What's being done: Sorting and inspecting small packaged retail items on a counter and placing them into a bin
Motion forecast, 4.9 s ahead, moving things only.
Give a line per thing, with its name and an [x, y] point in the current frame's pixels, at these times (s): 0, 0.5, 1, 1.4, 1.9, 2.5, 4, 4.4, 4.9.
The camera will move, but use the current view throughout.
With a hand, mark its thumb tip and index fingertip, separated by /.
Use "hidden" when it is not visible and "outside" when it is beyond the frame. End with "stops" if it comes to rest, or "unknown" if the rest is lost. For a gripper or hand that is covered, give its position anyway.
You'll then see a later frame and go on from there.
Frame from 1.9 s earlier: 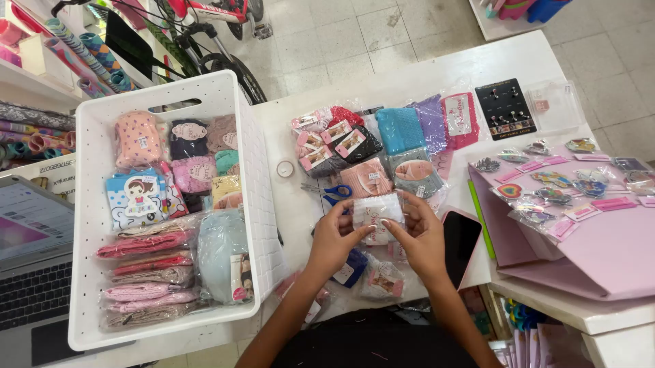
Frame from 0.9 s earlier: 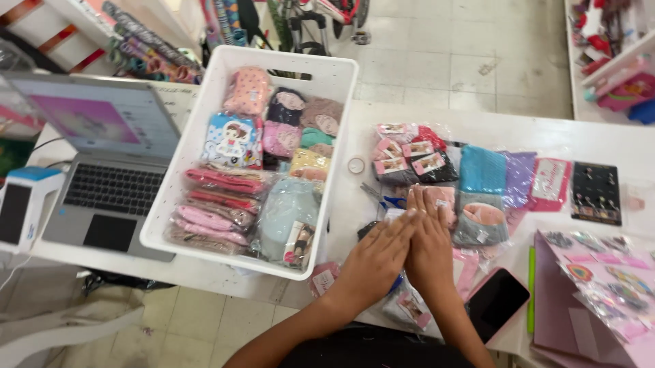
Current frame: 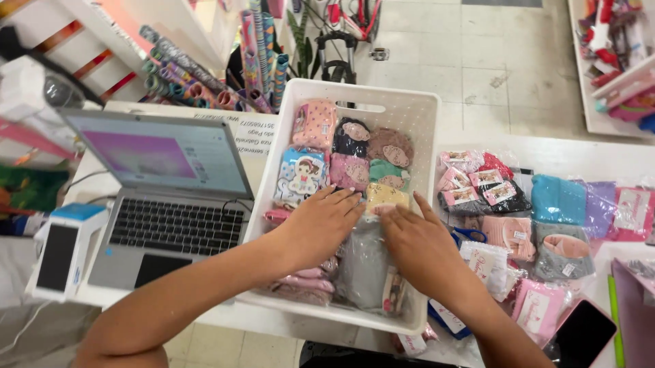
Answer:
yellow patterned underwear: [388, 198] [388, 201] [397, 198] [430, 259] [513, 308] [543, 293] [580, 262] [549, 285] [586, 299]
clear plastic bag: [388, 198] [388, 200] [397, 196] [435, 262] [541, 317] [590, 309] [461, 247] [528, 299] [528, 299]
left hand: [345, 228]/[365, 206] [377, 209]/[378, 190] [392, 212]/[383, 196] [433, 289]/[430, 253] [514, 323]/[506, 298] [546, 300]/[530, 287] [452, 252]/[448, 251] [565, 292]/[557, 265] [623, 342]/[603, 311]
right hand: [386, 238]/[380, 213] [384, 241]/[376, 221] [393, 224]/[430, 180] [446, 293]/[459, 216] [582, 324]/[620, 309] [644, 322]/[650, 301] [613, 280]/[637, 266] [566, 286]/[574, 267] [592, 300]/[630, 291]

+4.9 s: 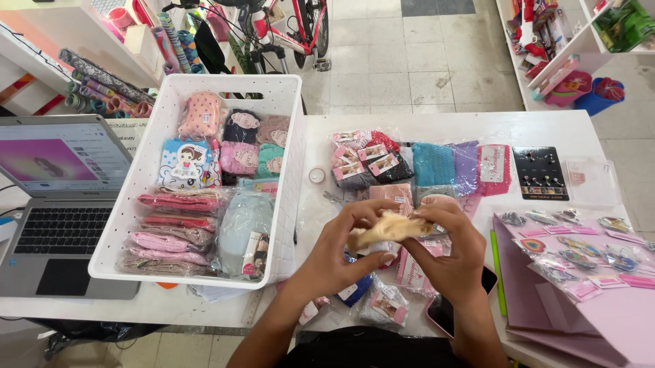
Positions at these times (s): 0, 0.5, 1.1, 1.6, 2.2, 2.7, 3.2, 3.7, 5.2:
yellow patterned underwear: [390, 229] [400, 248] [399, 229] [389, 220] [407, 211] [398, 212] [447, 270] [371, 228] [396, 187]
left hand: [396, 256]/[379, 230] [387, 240]/[375, 232] [385, 237]/[381, 229] [328, 196]/[313, 195] [259, 188]/[262, 181] [285, 204]/[277, 173] [433, 288]/[429, 247] [388, 209]/[370, 223] [331, 186]/[334, 174]
right hand: [399, 230]/[418, 214] [409, 250]/[418, 222] [401, 238]/[423, 229] [460, 206]/[464, 197] [553, 184]/[543, 199] [519, 190]/[502, 185] [494, 195]/[478, 205] [384, 256]/[403, 182] [440, 239]/[464, 169]

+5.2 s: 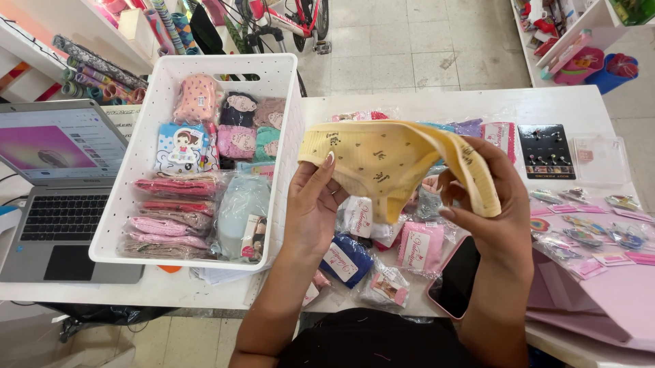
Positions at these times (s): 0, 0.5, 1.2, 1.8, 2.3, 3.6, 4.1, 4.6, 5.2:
yellow patterned underwear: [394, 164] [385, 188] [390, 192] [394, 186] [397, 185] [401, 178] [415, 182] [396, 180] [406, 173]
left hand: [327, 164]/[331, 153] [297, 175]/[279, 160] [328, 167]/[294, 152] [371, 276]/[400, 232] [391, 235]/[401, 228] [370, 174]/[366, 152] [396, 218]/[401, 191] [387, 211]/[394, 193] [384, 191]/[378, 164]
right hand: [440, 215]/[465, 143] [494, 169]/[511, 158] [455, 172]/[480, 152] [474, 165]/[489, 154] [402, 256]/[377, 209] [389, 196]/[382, 192] [449, 180]/[488, 166] [399, 188]/[400, 183] [417, 185]/[416, 175]

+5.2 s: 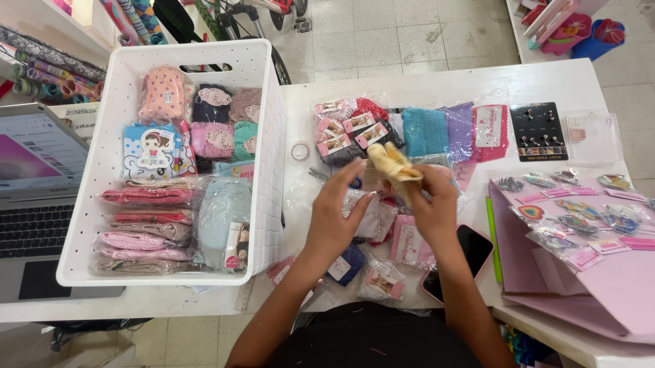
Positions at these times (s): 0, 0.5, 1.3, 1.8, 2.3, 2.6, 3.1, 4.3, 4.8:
yellow patterned underwear: [394, 168] [374, 188] [401, 198] [396, 195] [391, 192] [380, 201] [387, 196] [392, 215] [403, 205]
clear plastic bag: [302, 199] [302, 199] [302, 199] [302, 199] [302, 199] [302, 199] [302, 199] [336, 177] [343, 180]
left hand: [371, 192]/[363, 163] [367, 187]/[366, 178] [389, 211]/[379, 194] [387, 216]/[379, 206] [369, 208]/[339, 170] [370, 209]/[362, 182] [352, 193]/[351, 175] [370, 196]/[372, 188] [368, 197]/[371, 184]
right hand: [407, 180]/[404, 169] [419, 179]/[435, 165] [409, 199]/[417, 167] [410, 199]/[414, 176] [404, 200]/[411, 183] [381, 218]/[390, 182] [385, 204]/[389, 176] [390, 221]/[389, 187] [391, 219]/[400, 186]

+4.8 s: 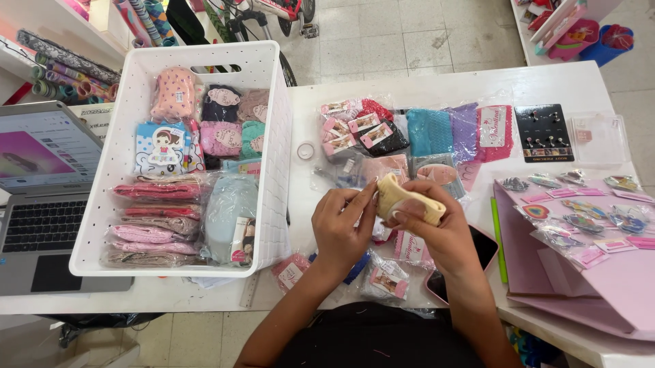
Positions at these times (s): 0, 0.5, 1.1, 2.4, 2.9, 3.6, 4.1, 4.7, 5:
yellow patterned underwear: [407, 202] [400, 209] [404, 195] [390, 205] [390, 191] [391, 204] [389, 184] [382, 194] [386, 207]
clear plastic bag: [348, 174] [345, 175] [353, 173] [346, 180] [349, 180] [376, 204] [377, 191] [375, 197] [384, 209]
left hand: [373, 193]/[376, 180] [380, 190]/[382, 182] [386, 199]/[387, 193] [387, 196]/[388, 191] [384, 197]/[386, 189] [376, 191]/[379, 182] [406, 209]/[389, 198] [391, 202]/[389, 208] [382, 196]/[386, 201]
right hand: [395, 215]/[404, 184] [386, 217]/[373, 193] [405, 197]/[408, 195] [388, 208]/[380, 191] [400, 207]/[406, 178] [389, 216]/[391, 195] [405, 202]/[415, 182] [400, 202]/[412, 182] [394, 206]/[402, 202]

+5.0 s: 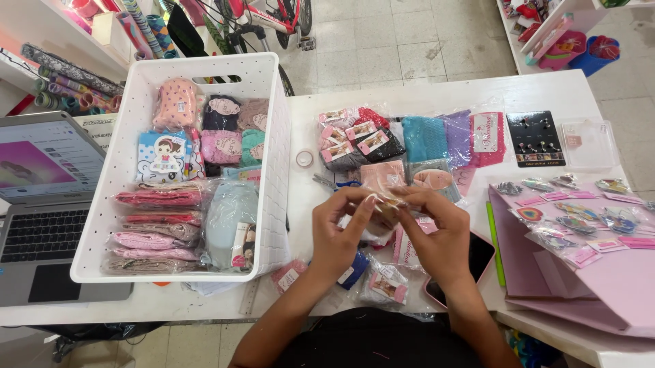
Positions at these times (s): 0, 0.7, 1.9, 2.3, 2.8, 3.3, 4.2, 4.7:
yellow patterned underwear: [382, 210] [384, 225] [375, 226] [365, 230] [366, 216] [372, 220] [387, 229] [397, 190]
clear plastic bag: [380, 210] [384, 222] [376, 220] [367, 222] [368, 210] [373, 213] [387, 227] [398, 188]
left hand: [378, 198]/[382, 203] [388, 214]/[389, 211] [366, 198]/[373, 214] [352, 194]/[363, 210] [340, 185]/[357, 195] [343, 193]/[323, 173] [391, 234]/[394, 206] [388, 198]/[373, 183]
right hand: [390, 209]/[398, 204] [398, 214]/[404, 210] [390, 220]/[406, 222] [379, 234]/[402, 239] [374, 219]/[406, 176] [383, 214]/[407, 178] [388, 228]/[399, 203] [402, 196]/[417, 182]

